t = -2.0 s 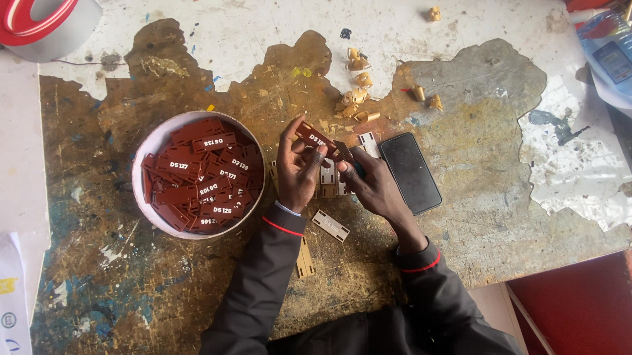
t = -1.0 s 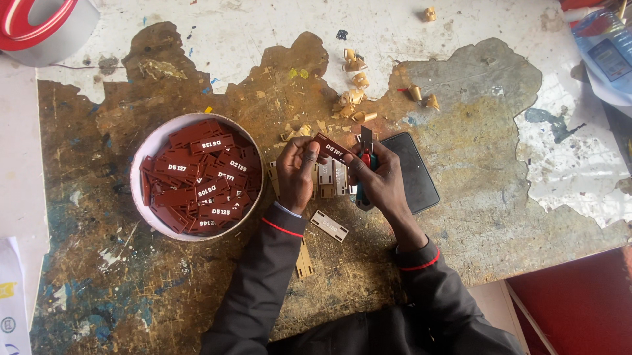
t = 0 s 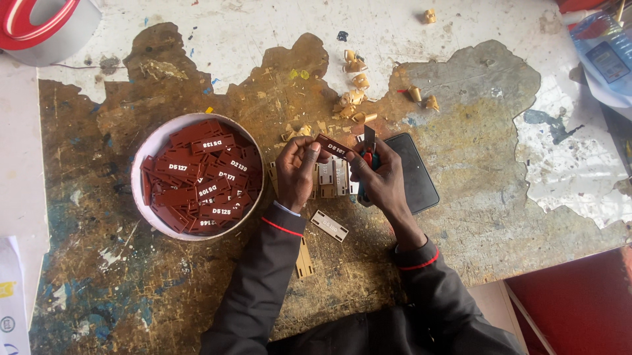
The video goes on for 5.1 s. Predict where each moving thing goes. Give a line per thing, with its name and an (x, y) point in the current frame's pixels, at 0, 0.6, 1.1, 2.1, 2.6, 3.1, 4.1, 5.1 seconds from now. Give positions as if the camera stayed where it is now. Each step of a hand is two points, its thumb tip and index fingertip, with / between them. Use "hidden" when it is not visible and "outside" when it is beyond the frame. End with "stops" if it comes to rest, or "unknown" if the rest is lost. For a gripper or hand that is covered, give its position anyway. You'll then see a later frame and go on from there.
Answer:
dark red tag marked D5 161: (335, 148) (338, 143) (339, 144) (331, 145) (325, 141) (314, 137) (321, 139) (324, 140)
teal and red utility knife: (368, 166) (369, 167) (371, 167) (364, 169) (359, 171) (349, 167) (346, 163) (348, 161)
left hand: (317, 146)/(319, 143) (328, 151)/(332, 151) (341, 162)/(345, 161) (333, 153)/(319, 127) (326, 152)/(311, 117) (315, 146)/(293, 115) (320, 151)/(306, 115) (325, 154)/(313, 118)
right hand: (349, 156)/(355, 156) (349, 154)/(352, 155) (352, 153)/(355, 153) (343, 160)/(345, 161) (340, 162)/(341, 156) (334, 166)/(333, 147) (340, 160)/(336, 151) (342, 158)/(339, 150)

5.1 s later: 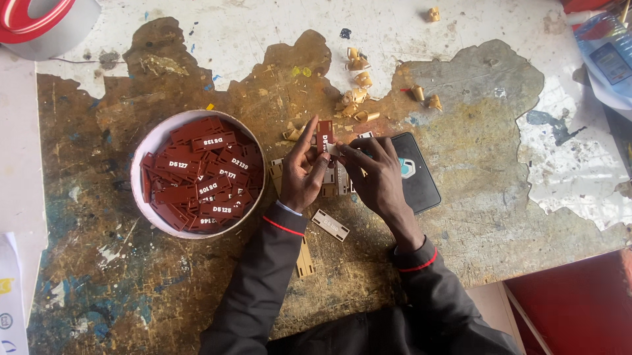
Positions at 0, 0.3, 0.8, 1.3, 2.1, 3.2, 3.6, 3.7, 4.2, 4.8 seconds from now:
left hand: (325, 153)/(314, 116) (325, 153)/(314, 116) (326, 153)/(314, 117) (325, 153)/(315, 117) (325, 153)/(315, 117) (324, 150)/(306, 113) (321, 149)/(301, 113) (321, 149)/(300, 112) (323, 155)/(306, 112) (326, 157)/(309, 113)

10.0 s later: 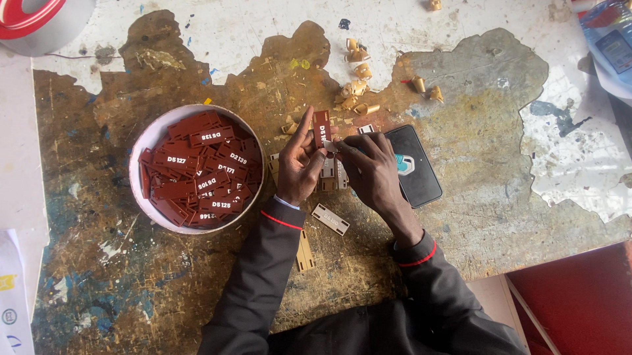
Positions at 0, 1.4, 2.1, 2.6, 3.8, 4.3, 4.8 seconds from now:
dark red tag marked D5 161: (322, 132) (315, 130) (311, 129) (308, 132) (327, 146) (345, 132) (338, 136)
teal and red utility knife: (346, 156) (349, 150) (366, 163) (364, 161) (364, 178) stops
left hand: (324, 151)/(310, 107) (320, 146)/(300, 104) (315, 145)/(296, 104) (323, 143)/(292, 112) (293, 137)/(300, 124) (333, 149)/(325, 128) (332, 148)/(326, 122)
right hand: (339, 153)/(334, 143) (345, 148)/(340, 139) (364, 138)/(355, 136) (343, 151)/(350, 142) (341, 155)/(344, 153) (355, 142)/(360, 142) (352, 145)/(356, 144)

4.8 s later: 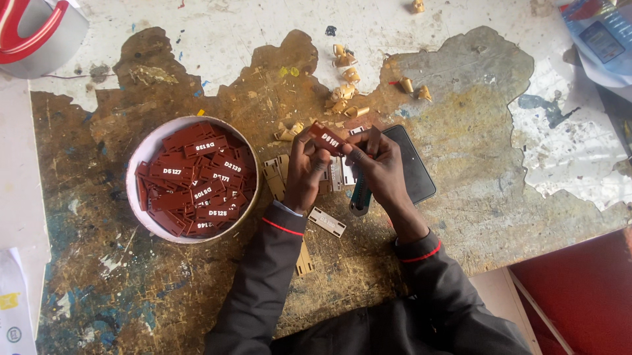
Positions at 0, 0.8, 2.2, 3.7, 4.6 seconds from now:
dark red tag marked D5 161: (329, 139) (325, 142) (325, 154) (300, 145) (299, 144)
teal and red utility knife: (361, 179) (358, 178) (359, 177) (336, 165) (334, 161)
left hand: (324, 152)/(317, 127) (303, 141)/(310, 132) (331, 164)/(330, 139) (310, 156)/(309, 131) (308, 155)/(308, 133)
right hand: (343, 147)/(348, 146) (343, 147)/(347, 146) (353, 145)/(351, 147) (334, 167)/(320, 156) (329, 168)/(318, 156)

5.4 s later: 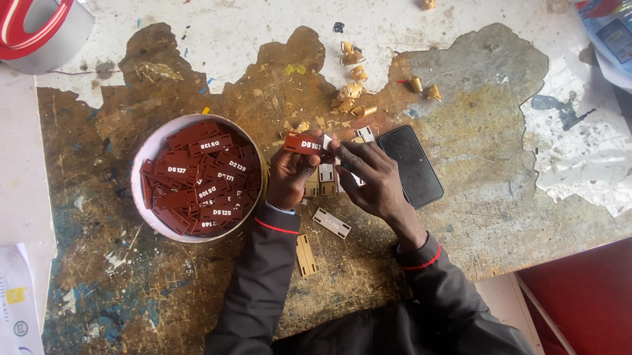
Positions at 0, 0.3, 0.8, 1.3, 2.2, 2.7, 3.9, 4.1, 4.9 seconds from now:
dark red tag marked D5 161: (308, 145) (304, 143) (304, 143) (295, 132) (302, 139) (303, 140) (308, 139) stops
left hand: (316, 156)/(317, 132) (311, 155)/(315, 129) (311, 155)/(318, 131) (302, 144)/(290, 111) (307, 146)/(285, 109) (309, 147)/(286, 109) (312, 148)/(285, 108) stops

